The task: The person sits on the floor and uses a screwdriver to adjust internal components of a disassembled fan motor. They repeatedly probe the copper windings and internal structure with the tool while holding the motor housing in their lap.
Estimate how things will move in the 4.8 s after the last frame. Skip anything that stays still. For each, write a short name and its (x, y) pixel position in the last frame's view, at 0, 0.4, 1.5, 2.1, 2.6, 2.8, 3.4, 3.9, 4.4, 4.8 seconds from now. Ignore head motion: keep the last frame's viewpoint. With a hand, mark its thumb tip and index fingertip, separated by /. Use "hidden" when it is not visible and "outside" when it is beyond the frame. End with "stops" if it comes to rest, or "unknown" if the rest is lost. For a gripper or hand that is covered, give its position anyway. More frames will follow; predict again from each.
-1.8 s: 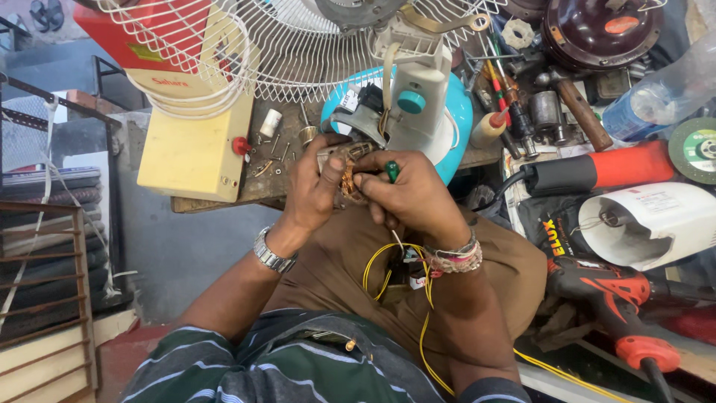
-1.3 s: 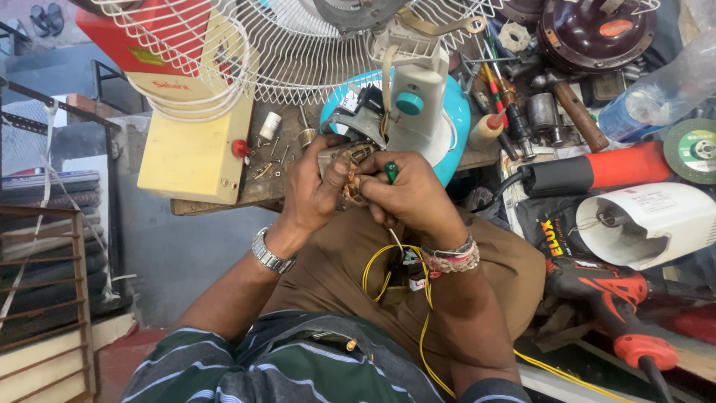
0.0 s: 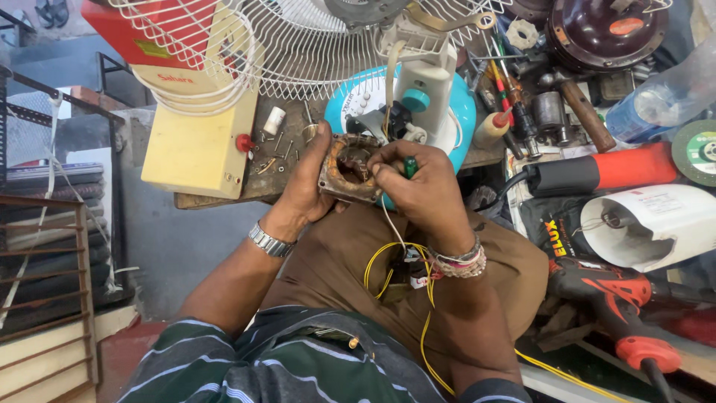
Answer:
green-handled screwdriver: (409, 168) (422, 164) (423, 165) (396, 178) (414, 174) (461, 158) (504, 166) (391, 159) (378, 154) (378, 153)
metal motor end cover with white gear: (386, 127) (383, 130) (398, 144) (378, 132) (385, 130) (403, 154) (405, 166) (385, 171) stops
left hand: (318, 124)/(367, 152) (325, 126)/(373, 151) (330, 117)/(380, 154) (331, 126)/(375, 154) (336, 125)/(382, 159) (331, 120)/(381, 156) (336, 120)/(376, 154) (344, 114)/(371, 150) (346, 112)/(375, 142) (346, 113)/(379, 142)
right hand: (378, 169)/(373, 169) (387, 165)/(384, 165) (395, 156)/(400, 139) (388, 176)/(368, 150) (387, 146)/(391, 136) (426, 138)/(440, 119) (469, 169)/(494, 134) (387, 166)/(400, 147) (372, 159)/(378, 140) (370, 159)/(377, 140)

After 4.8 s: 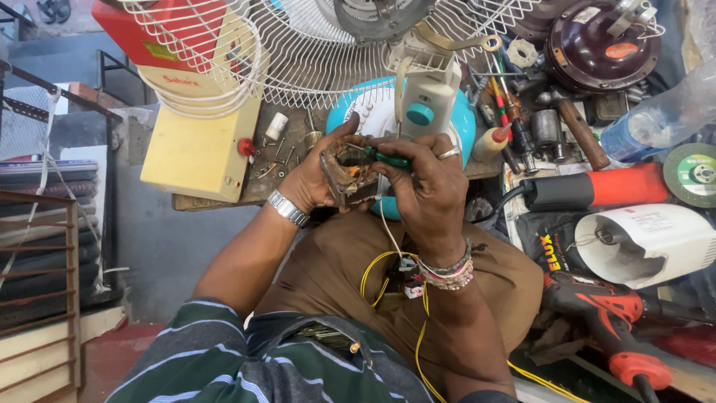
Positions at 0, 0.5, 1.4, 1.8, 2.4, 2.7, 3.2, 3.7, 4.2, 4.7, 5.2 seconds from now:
green-handled screwdriver: (384, 157) (386, 156) (407, 144) (406, 142) (407, 142) (413, 140) (414, 139) (416, 139) (409, 140) (416, 144) (415, 142)
metal motor end cover with white gear: (386, 179) (386, 179) (401, 163) stops
right hand: (376, 163)/(384, 144) (382, 162)/(389, 145) (399, 147)/(411, 134) (397, 144)/(412, 131) (400, 143)/(412, 130) (408, 138)/(421, 129) (409, 137)/(424, 132) (412, 137)/(424, 131) (408, 139)/(420, 132) (408, 145)/(426, 133) (402, 143)/(420, 131)

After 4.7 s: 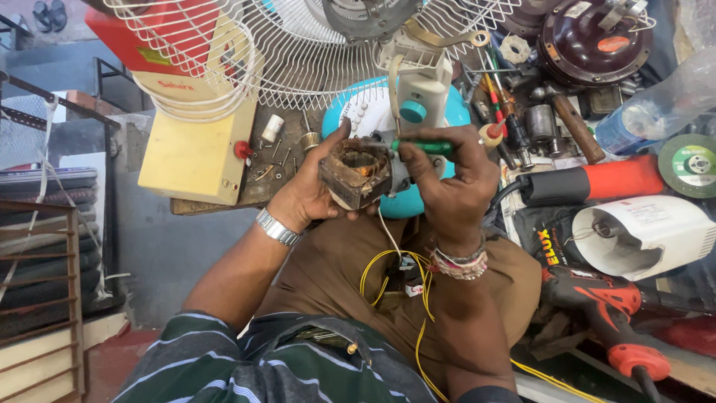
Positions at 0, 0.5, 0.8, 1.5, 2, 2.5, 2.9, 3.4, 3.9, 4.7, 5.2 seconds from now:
green-handled screwdriver: (412, 146) (411, 143) (406, 148) (407, 137) (411, 136) (413, 136) (410, 138) (414, 136) (463, 166) (393, 169) (391, 169)
metal motor end cover with white gear: (401, 168) (400, 165) (399, 167) (404, 162) (404, 163) (406, 161) (405, 162) (408, 158) (409, 149) (382, 131) (381, 133)
left hand: (338, 122)/(386, 159) (338, 122)/(386, 157) (337, 122)/(386, 158) (339, 120)/(386, 156) (339, 119)/(386, 158) (339, 120)/(387, 158) (339, 120)/(388, 157) (339, 120)/(387, 157) (338, 125)/(385, 163) (347, 139)/(368, 155) (347, 139)/(370, 151)
right hand: (404, 146)/(421, 134) (398, 145)/(416, 132) (400, 144)/(417, 134) (406, 136)/(419, 129) (408, 135)/(420, 127) (411, 133)/(425, 128) (408, 134)/(421, 130) (413, 136)/(427, 120) (435, 154)/(444, 147) (369, 164)/(380, 154) (370, 164)/(376, 154)

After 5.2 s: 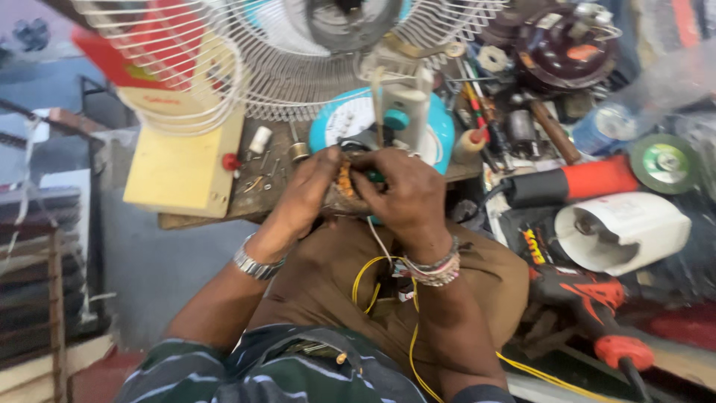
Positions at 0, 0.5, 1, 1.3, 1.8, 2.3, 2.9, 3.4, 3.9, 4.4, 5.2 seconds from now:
green-handled screwdriver: (376, 177) (374, 177) (381, 177) (430, 165) (407, 143) (393, 142) (436, 164) (390, 180) (389, 173) (381, 176) (401, 177)
metal motor end cover with white gear: (365, 142) (364, 141) (361, 149) (394, 175) (396, 172) (392, 168) (390, 158) (365, 139) (354, 128) (349, 132) (367, 142)
left hand: (332, 149)/(355, 160) (330, 147)/(356, 164) (331, 144)/(361, 165) (322, 135)/(371, 174) (324, 131)/(370, 169) (323, 130)/(372, 168) (327, 141)/(366, 170) (344, 162)/(340, 154) (350, 175)/(330, 146) (342, 168)/(326, 147) (320, 145)/(348, 165)
right hand: (355, 172)/(360, 163) (358, 171)/(362, 161) (366, 171)/(372, 159) (409, 170)/(408, 149) (411, 146)/(415, 129) (394, 142)/(397, 129) (410, 161)/(410, 155) (364, 182)/(357, 179) (362, 176)/(355, 181) (359, 179)/(354, 182) (370, 174)/(368, 170)

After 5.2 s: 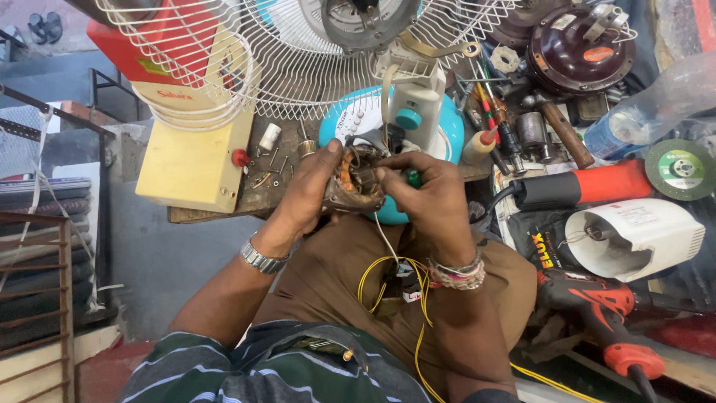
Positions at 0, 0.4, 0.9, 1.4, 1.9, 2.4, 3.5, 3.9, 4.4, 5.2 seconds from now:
green-handled screwdriver: (412, 177) (391, 182) (419, 176) (452, 168) (391, 190) (388, 192) (407, 190) (406, 193) (412, 193) (386, 196)
metal motor end cover with white gear: (378, 141) (373, 138) (369, 139) (396, 150) (382, 143) (378, 144) (368, 135) stops
left hand: (332, 143)/(358, 164) (343, 154)/(348, 163) (353, 166)/(354, 158) (342, 146)/(357, 159) (343, 143)/(365, 156) (347, 147)/(353, 168) (350, 154)/(349, 162) stops
right hand: (381, 173)/(379, 169) (368, 177)/(371, 173) (381, 175)/(369, 160) (419, 158)/(419, 133) (367, 179)/(366, 154) (370, 178)/(365, 164) (381, 185)/(385, 178) (381, 190)/(384, 184) (388, 177)/(385, 163) (382, 183)/(369, 158)

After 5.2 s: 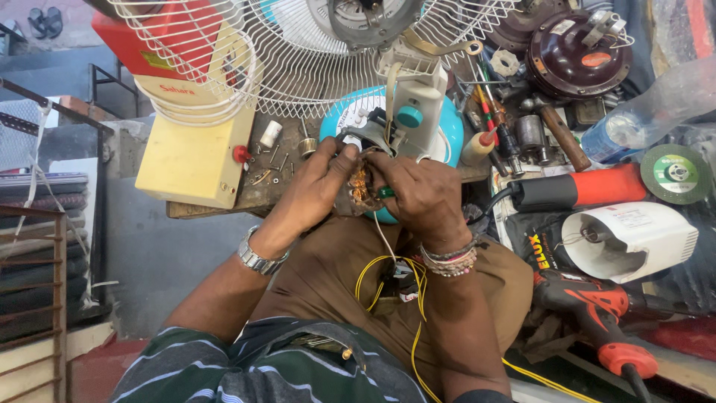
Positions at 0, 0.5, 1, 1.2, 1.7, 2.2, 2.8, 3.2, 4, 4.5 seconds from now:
motor stator with copper windings: (360, 185) (357, 185) (357, 183) (357, 183) (367, 182) (380, 182) (430, 163) (443, 166) (445, 161) (434, 167)
green-handled screwdriver: (386, 193) (378, 192) (383, 190) (389, 191) (463, 183) (517, 181) (493, 183) (492, 186) (492, 178) (483, 180)
metal motor end cover with white gear: (368, 132) (367, 133) (368, 131) (371, 133) (417, 157) (434, 149) (469, 105) (463, 102) (474, 89) (465, 90)
left hand: (351, 150)/(347, 159) (349, 147)/(345, 158) (346, 146)/(348, 148) (343, 143)/(347, 142) (344, 133)/(388, 153) (357, 133)/(404, 147) (392, 117)/(452, 125) (401, 122)/(450, 127) (362, 117)/(372, 119) (401, 140)/(398, 133)
right hand: (382, 180)/(369, 154) (376, 163)/(368, 149) (375, 164)/(369, 152) (378, 167)/(372, 153) (408, 204)/(443, 133) (468, 178)/(499, 151) (456, 210)/(473, 128) (449, 210)/(475, 127) (463, 202)/(481, 113) (448, 205)/(475, 113)

